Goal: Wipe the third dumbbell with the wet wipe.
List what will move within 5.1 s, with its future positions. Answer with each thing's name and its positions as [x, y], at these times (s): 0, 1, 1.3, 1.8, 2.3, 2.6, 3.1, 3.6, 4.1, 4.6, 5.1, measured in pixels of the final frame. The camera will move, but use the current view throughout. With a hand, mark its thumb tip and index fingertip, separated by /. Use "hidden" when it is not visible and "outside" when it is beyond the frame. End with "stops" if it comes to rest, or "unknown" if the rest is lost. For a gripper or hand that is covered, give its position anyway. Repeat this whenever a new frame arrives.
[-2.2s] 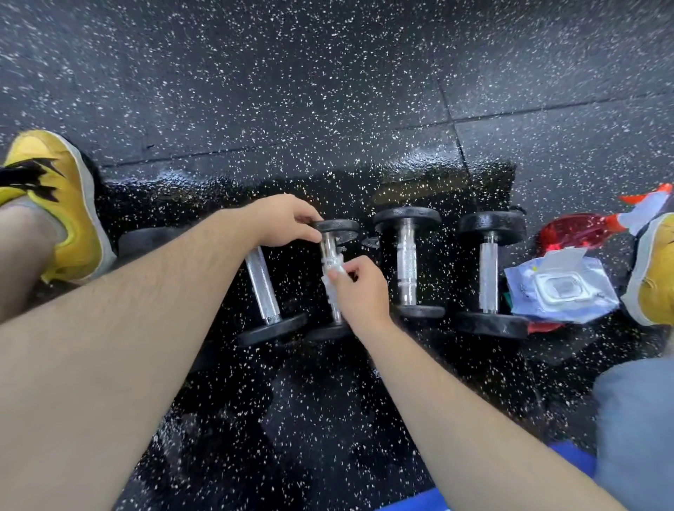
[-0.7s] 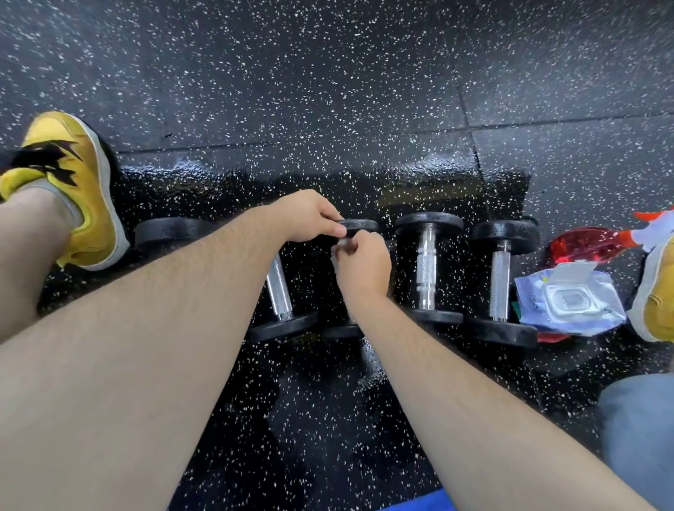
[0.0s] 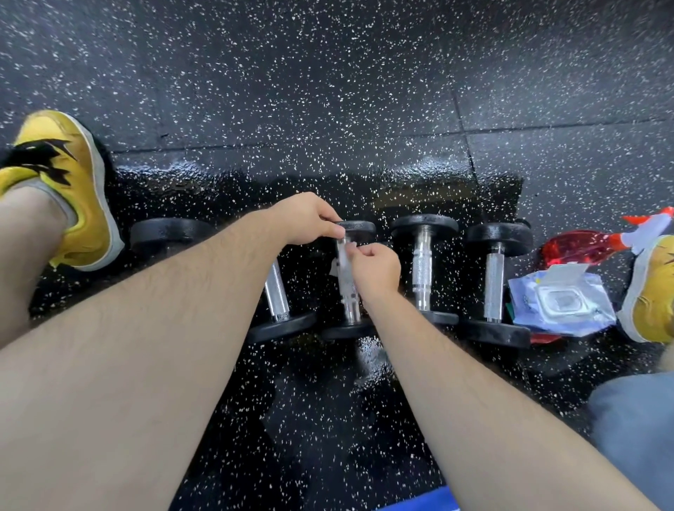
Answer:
white wet wipe: [343, 268] [349, 263] [351, 275] [353, 280] [351, 282] [349, 283] [347, 284] [353, 282] [350, 272] [346, 303] [356, 287]
left hand: [343, 232]/[344, 230] [348, 229]/[350, 227] [347, 230]/[349, 227] [348, 229]/[350, 226] [355, 227]/[353, 229] [358, 228]/[356, 228] [357, 228]/[356, 226] [348, 230]/[345, 229] stops
right hand: [351, 242]/[354, 259] [352, 265]/[347, 262] [357, 264]/[351, 274] [358, 264]/[353, 269] [335, 271]/[330, 277] [348, 281]/[347, 280] [354, 291]/[348, 295] [373, 295]/[363, 292] [366, 275]/[351, 272] [352, 308]/[345, 307] [373, 295]/[364, 293]

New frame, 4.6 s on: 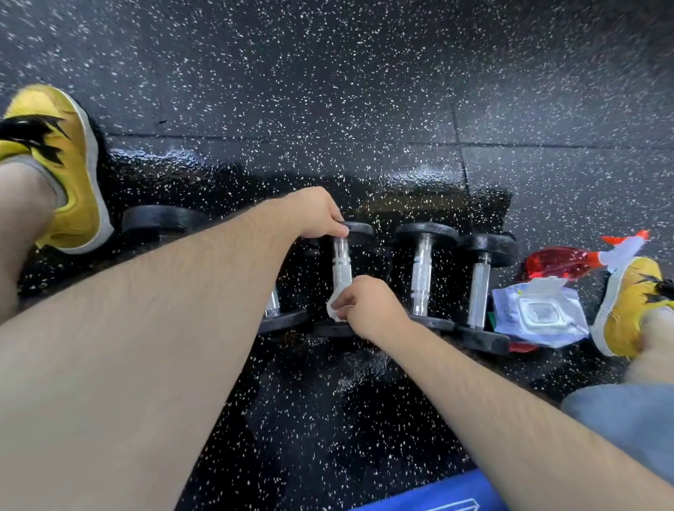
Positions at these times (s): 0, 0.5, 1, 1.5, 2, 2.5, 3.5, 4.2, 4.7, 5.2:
white wet wipe: [336, 303] [347, 288] [337, 310] [350, 300] [345, 252] [342, 248] [341, 248] [347, 250] [344, 254] [348, 268]
left hand: [346, 230]/[345, 231] [343, 231]/[343, 231] [344, 230]/[342, 229] [338, 281]/[332, 275] [332, 249]/[324, 252] [336, 246]/[339, 254] [331, 247]/[334, 254] [341, 245]/[346, 263] [347, 259]/[356, 250] [307, 255]/[334, 263]
right hand: [341, 308]/[335, 307] [363, 297]/[354, 294] [341, 313]/[336, 314] [363, 300]/[355, 289] [359, 255]/[355, 252] [343, 256]/[337, 258] [344, 255]/[344, 251] [360, 257]/[351, 256] [346, 249]/[351, 253] [355, 272]/[348, 282]

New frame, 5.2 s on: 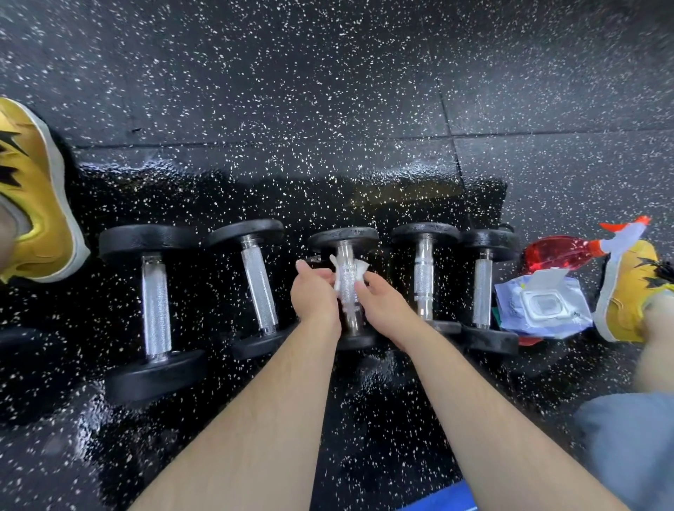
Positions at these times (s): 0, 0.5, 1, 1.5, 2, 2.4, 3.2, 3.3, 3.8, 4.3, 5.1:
left hand: [304, 264]/[333, 270] [353, 271]/[337, 276] [344, 256]/[338, 271] [331, 254]/[341, 274] [332, 261]/[349, 274] [340, 271]/[357, 274] [361, 286]/[350, 289] [364, 290]/[350, 291] [369, 302]/[364, 300] [377, 294]/[352, 304] [334, 285]/[346, 293]
right hand: [356, 279]/[350, 289] [349, 306]/[360, 306] [345, 305]/[359, 304] [348, 305]/[357, 295] [366, 281]/[359, 293] [352, 277]/[343, 278] [355, 267]/[350, 267] [349, 262]/[348, 276] [343, 265]/[349, 279] [345, 262]/[371, 288] [350, 296]/[355, 302]

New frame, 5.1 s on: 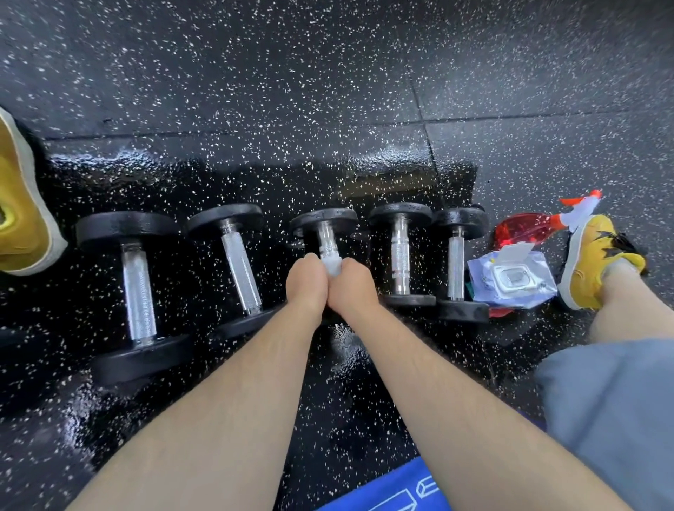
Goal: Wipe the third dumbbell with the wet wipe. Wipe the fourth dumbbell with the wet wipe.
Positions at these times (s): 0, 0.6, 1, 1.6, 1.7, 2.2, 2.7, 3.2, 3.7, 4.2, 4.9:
white wet wipe: [331, 264] [338, 276] [338, 269] [336, 282] [338, 281] [342, 283] [346, 282] [367, 273] [342, 278] [266, 248] [248, 236]
left hand: [314, 265]/[326, 273] [324, 261]/[331, 268] [323, 249]/[329, 268] [343, 258]/[321, 267] [344, 258]/[323, 267] [342, 259]/[324, 267] [343, 257]/[326, 265] [325, 271]/[323, 282] [321, 246]/[320, 263] [231, 207]/[228, 209] [253, 204]/[238, 216]
right hand: [330, 275]/[335, 281] [328, 285]/[346, 295] [329, 294]/[332, 286] [353, 296]/[357, 288] [356, 297]/[358, 295] [355, 288]/[353, 292] [358, 284]/[355, 288] [369, 264]/[364, 265] [354, 274]/[350, 258] [281, 249]/[274, 244] [249, 248]/[248, 262]

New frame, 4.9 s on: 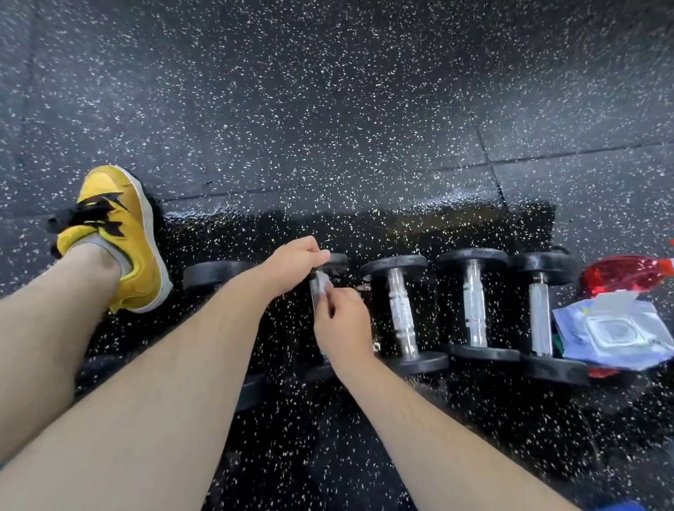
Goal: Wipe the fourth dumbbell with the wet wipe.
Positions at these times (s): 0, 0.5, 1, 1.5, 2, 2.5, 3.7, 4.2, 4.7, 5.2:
white wet wipe: [321, 282] [319, 275] [306, 281] [313, 279] [322, 282] [324, 297] [309, 296] [320, 285] [325, 305] [327, 300]
left hand: [327, 253]/[314, 264] [333, 255]/[324, 258] [331, 254]/[320, 256] [332, 254]/[319, 259] [341, 244]/[338, 263] [335, 246]/[331, 267] [338, 243]/[330, 265] [339, 245]/[335, 263] stops
right hand: [322, 294]/[321, 307] [319, 281]/[316, 280] [319, 302]/[308, 293] [314, 310]/[305, 309] [325, 281]/[323, 273] [325, 293]/[322, 292] [319, 321]/[309, 325] [330, 285]/[319, 283] [335, 312]/[325, 304] [332, 296]/[331, 288]

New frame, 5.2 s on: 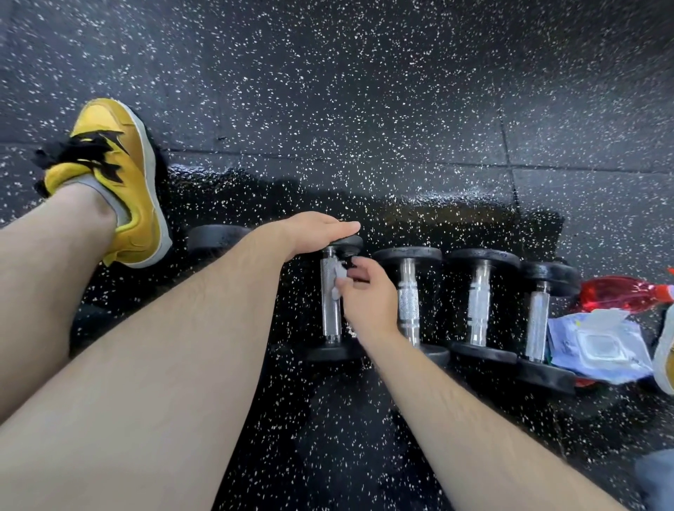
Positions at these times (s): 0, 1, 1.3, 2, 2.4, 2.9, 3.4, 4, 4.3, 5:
white wet wipe: [338, 280] hidden hidden [329, 284] [335, 287] [344, 305] [327, 294] [318, 310] [311, 302] [318, 309]
right hand: [344, 278]/[344, 269] [330, 307]/[329, 313] [325, 285]/[322, 294] [343, 288]/[335, 283] [346, 296]/[340, 296] [349, 304]/[345, 302] [328, 298]/[329, 301] [313, 299]/[324, 299] [317, 291]/[322, 294] [328, 306]/[323, 308]

